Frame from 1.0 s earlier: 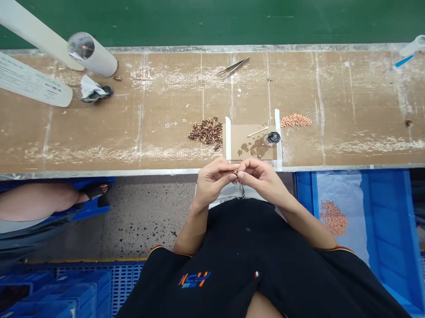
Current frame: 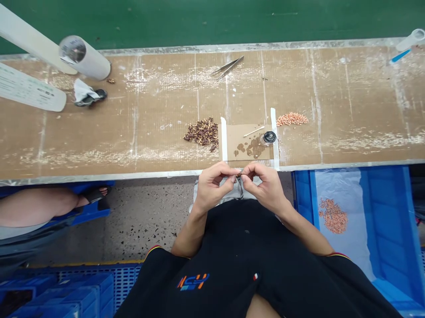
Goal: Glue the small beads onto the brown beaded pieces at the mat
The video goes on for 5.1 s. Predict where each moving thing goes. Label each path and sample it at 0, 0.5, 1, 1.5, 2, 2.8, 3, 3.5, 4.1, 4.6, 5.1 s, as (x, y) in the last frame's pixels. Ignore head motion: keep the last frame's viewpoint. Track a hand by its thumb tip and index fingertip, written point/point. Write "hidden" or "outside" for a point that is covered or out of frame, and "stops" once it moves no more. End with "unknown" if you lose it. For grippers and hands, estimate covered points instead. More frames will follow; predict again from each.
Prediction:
brown beaded piece: (238, 176) (236, 173) (284, 146) (391, 114) stops
brown beaded piece: hidden hidden hidden hidden hidden (228, 153) (236, 148) (232, 146) (230, 147) (232, 147) (234, 148)
small orange bead: hidden hidden hidden hidden hidden hidden hidden hidden (284, 136) (276, 133) (273, 133)
left hand: (237, 176)/(241, 174) (236, 174)/(238, 174) (212, 149)/(214, 147) (207, 149)/(214, 150) (194, 153)/(201, 154) (229, 153)/(229, 150) (240, 150)/(240, 143) (233, 149)/(235, 141) (231, 147)/(237, 140) stops
right hand: (241, 176)/(245, 180) (238, 174)/(242, 179) (286, 148)/(287, 153) (394, 119)/(404, 116) (334, 124)/(334, 123) (291, 128)/(292, 134) (288, 133)/(290, 137) (290, 137)/(291, 144) (281, 137)/(291, 142) (275, 134)/(281, 138) (273, 134)/(279, 138)

